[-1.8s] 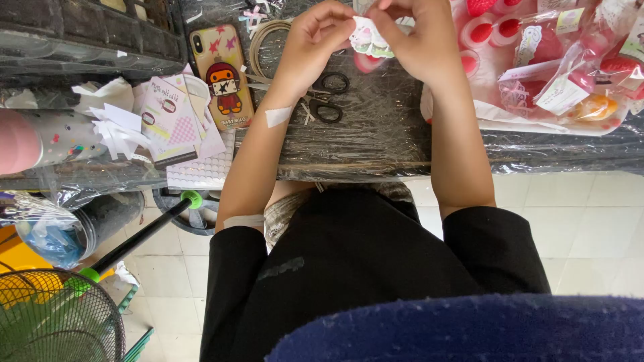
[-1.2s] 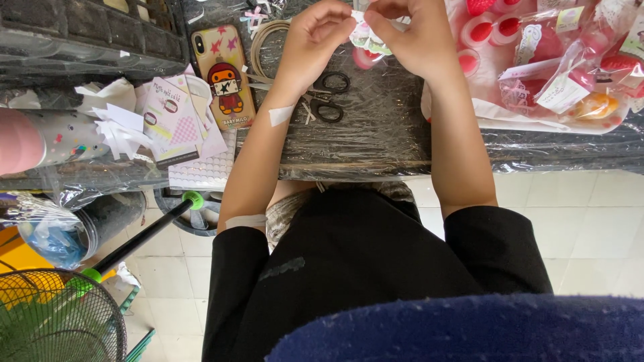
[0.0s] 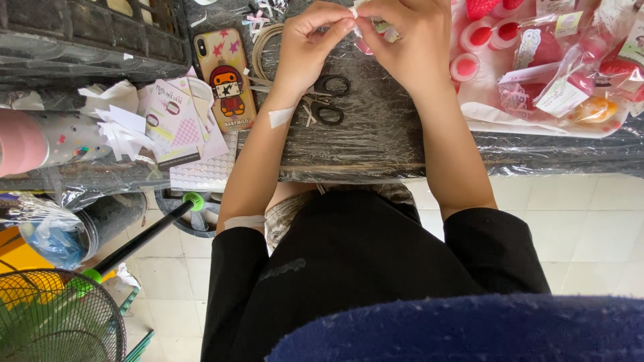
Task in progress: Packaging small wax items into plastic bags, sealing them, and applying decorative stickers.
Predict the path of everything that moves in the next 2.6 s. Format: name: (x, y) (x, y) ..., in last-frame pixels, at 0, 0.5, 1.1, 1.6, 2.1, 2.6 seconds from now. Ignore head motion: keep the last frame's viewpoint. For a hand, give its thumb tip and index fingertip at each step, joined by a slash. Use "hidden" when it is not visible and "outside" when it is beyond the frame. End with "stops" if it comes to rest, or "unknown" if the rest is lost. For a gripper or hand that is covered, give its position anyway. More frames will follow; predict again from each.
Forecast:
left hand: (349, 24)/(353, 16) (348, 24)/(350, 13) (349, 23)/(341, 15) (340, 19)/(338, 15) (342, 19)/(340, 7) (350, 19)/(346, 9)
right hand: (365, 22)/(366, 13) (366, 17)/(365, 12) (363, 21)/(357, 17) (359, 27)/(352, 21) (361, 18)/(363, 6) (364, 16)/(367, 10)

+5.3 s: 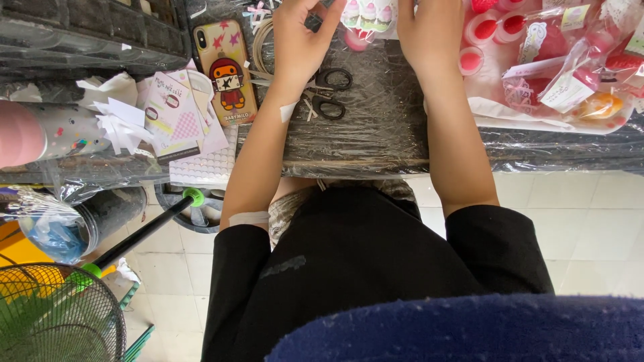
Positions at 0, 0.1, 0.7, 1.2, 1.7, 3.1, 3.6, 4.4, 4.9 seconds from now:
clear bag with pink wax item and cupcake-print header: (366, 20) (366, 19) (365, 16) (359, 18) (352, 21) stops
black-handled scissors: (314, 89) (314, 89) (314, 89) (314, 89) (314, 89) (382, 26) (341, 43) (331, 52) (332, 54)
thin roll of double-sided tape: (272, 45) (272, 45) (272, 45) (272, 45) (285, 54) (242, 54) (250, 49) (261, 61) (262, 62)
left hand: (343, 1)/outside (341, 1)/outside outside (254, 49)/(248, 35) (314, 63)/(304, 29) (214, 34)/(227, 28) (235, 44)/(237, 20) (262, 50)/(266, 37) (264, 52)/(266, 37)

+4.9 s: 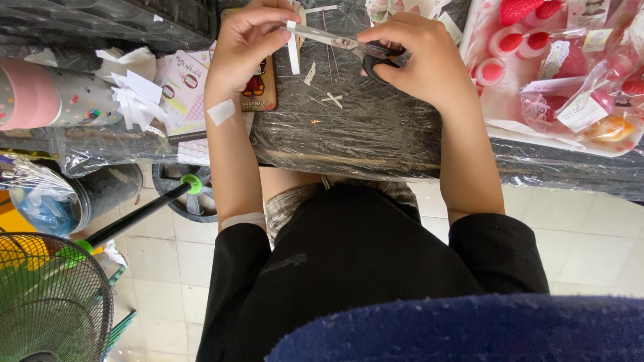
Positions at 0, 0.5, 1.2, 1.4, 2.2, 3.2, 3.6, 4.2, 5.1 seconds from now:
thin roll of double-sided tape: (295, 41) (295, 36) (294, 29) (293, 30) (294, 38) (292, 40) (293, 39) (294, 39) (307, 50)
left hand: (289, 37)/(294, 21) (286, 29)/(268, 12) (295, 25)/(278, 25) (292, 24)/(279, 27) (284, 19)/(280, 20) (283, 24)/(281, 21) (287, 24)/(284, 21) (290, 27)/(288, 23) (273, 13)/(270, 3)

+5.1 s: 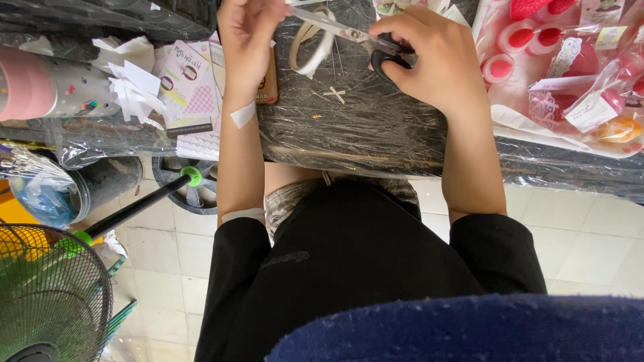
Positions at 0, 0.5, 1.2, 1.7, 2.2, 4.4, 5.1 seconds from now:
clear bag with pink wax item and cupcake-print header: (392, 9) (392, 9) (392, 9) (392, 9) (384, 15) (381, 12) (378, 15)
black-handled scissors: (364, 39) (372, 42) (379, 75) (383, 78) stops
left hand: (277, 4)/outside (323, 28)/(316, 38) (324, 15)/(308, 21) (357, 48)/(344, 32) outside outside (362, 4)/outside
right hand: (386, 57)/(382, 35) (380, 69)/(385, 38) (386, 83)/(386, 65) (369, 51)/(359, 43) (400, 0)/(410, 5) (387, 5)/(390, 10) (383, 9)/(383, 12)

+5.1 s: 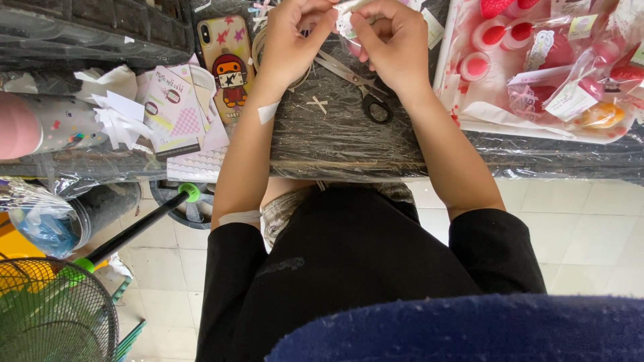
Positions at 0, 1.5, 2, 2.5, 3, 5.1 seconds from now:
left hand: (334, 14)/(336, 0) (337, 18)/(339, 7) (335, 16)/(336, 7) (299, 36)/(302, 15) (305, 115)/(300, 107) unknown
right hand: (354, 18)/(355, 21) (354, 22)/(357, 26) (356, 22)/(359, 26) (367, 17)/(369, 26) (335, 98)/(339, 95) unknown

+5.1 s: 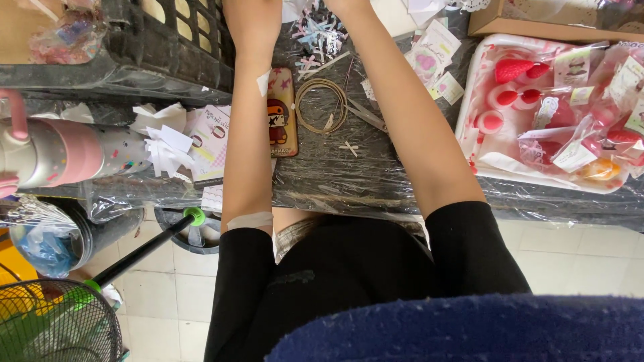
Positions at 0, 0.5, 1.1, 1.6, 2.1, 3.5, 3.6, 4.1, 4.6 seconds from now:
clear bag with pink wax item and cupcake-print header: (387, 100) (387, 100) (387, 100) (387, 100) (387, 100) (470, 55) (462, 56) (413, 73) (421, 77)
small white ribbon bow: (349, 148) (349, 148) (349, 148) (349, 148) (348, 161) (298, 41) (298, 39) (361, 64) (393, 54)

